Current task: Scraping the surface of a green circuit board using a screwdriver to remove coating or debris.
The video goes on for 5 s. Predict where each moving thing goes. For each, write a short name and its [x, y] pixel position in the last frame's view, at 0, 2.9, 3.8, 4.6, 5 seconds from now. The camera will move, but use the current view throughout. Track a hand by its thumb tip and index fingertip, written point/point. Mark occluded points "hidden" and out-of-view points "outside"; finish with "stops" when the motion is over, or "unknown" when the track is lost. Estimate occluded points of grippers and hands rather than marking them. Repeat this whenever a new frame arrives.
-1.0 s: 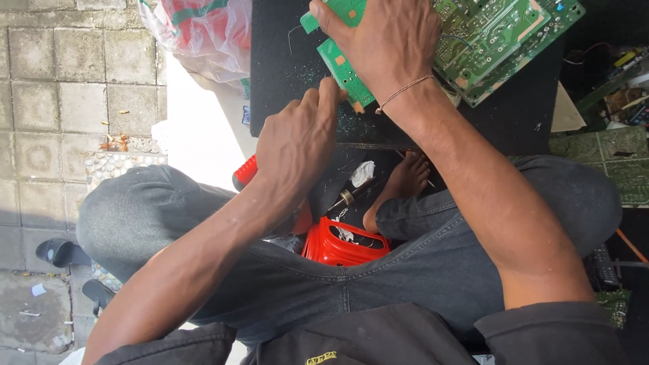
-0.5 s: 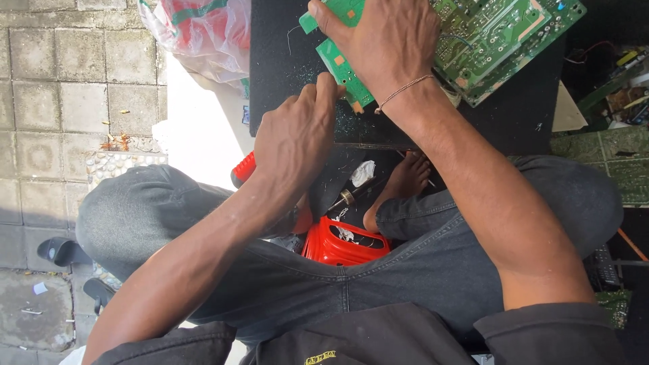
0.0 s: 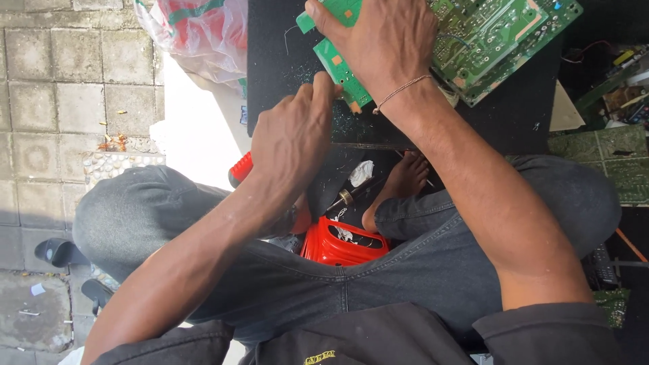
red-handled utility knife: [241, 168] [240, 165] [236, 169] [230, 147] [225, 140]
left hand: [338, 95]/[319, 101] [337, 97]/[317, 100] [331, 96]/[308, 106] [314, 64]/[300, 77] [309, 59]/[295, 71]

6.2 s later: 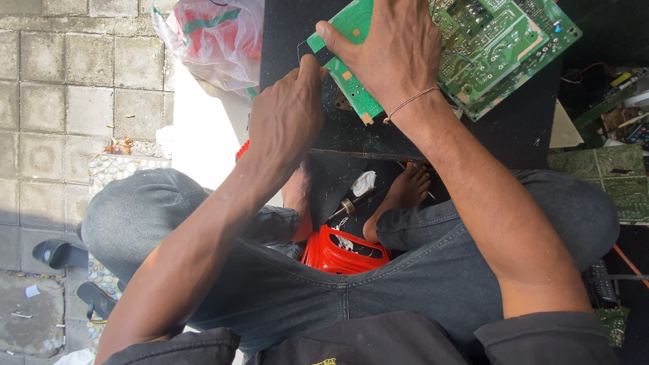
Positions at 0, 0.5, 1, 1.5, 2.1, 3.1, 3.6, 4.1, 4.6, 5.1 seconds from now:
red-handled utility knife: [242, 152] [246, 156] [247, 158] [252, 168] [251, 171] [253, 173] [253, 176] [254, 177] stops
left hand: [322, 74]/[306, 83] [319, 79]/[308, 88] [329, 81]/[312, 93] [337, 100]/[324, 108] [340, 104]/[325, 109] [347, 108]/[330, 115] [346, 112]/[331, 116] stops

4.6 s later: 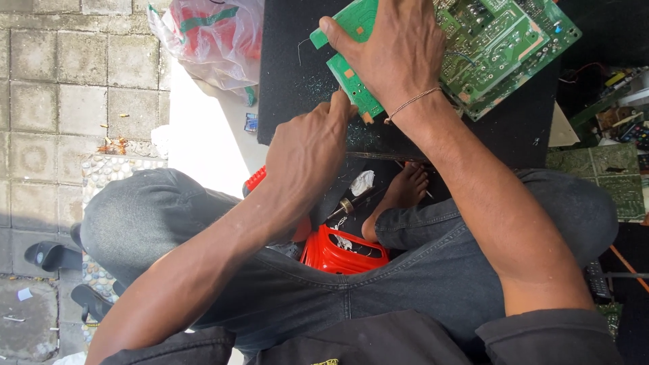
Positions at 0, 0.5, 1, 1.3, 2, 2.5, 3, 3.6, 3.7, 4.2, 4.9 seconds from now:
red-handled utility knife: [256, 178] [255, 181] [253, 178] [255, 177] [252, 175] [253, 174] [336, 174] [416, 159] [413, 172] [539, 219] [641, 72]
left hand: [352, 112]/[335, 116] [353, 113]/[334, 119] [350, 107]/[331, 115] [353, 111]/[333, 117] [352, 111]/[333, 114] [350, 112]/[332, 116] [454, 153]/[433, 151] [556, 182]/[523, 172] [575, 204]/[533, 189] [596, 246]/[516, 233] outside/[624, 94]
right hand: [326, 23]/outside [325, 24]/outside [325, 23]/outside [325, 22]/outside [327, 24]/outside [326, 23]/outside [452, 63]/[514, 41] [534, 50]/[603, 32] [556, 45]/[627, 31] [431, 61]/[478, 25] [458, 67]/[445, 44]

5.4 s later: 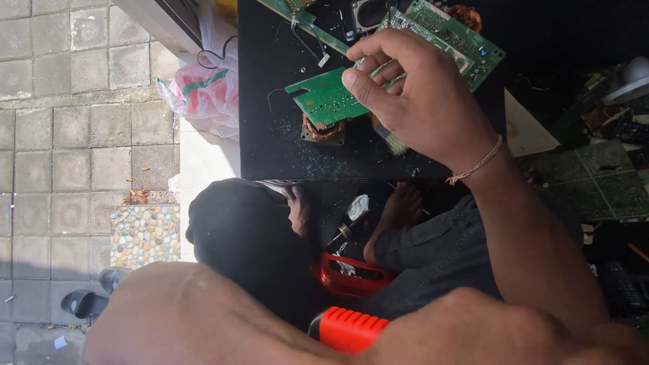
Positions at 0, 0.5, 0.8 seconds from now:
red-handled utility knife: [346, 231] [304, 338] [359, 119]
right hand: [350, 79]/[350, 56] [348, 81]/[357, 50] [357, 83]/[368, 52]

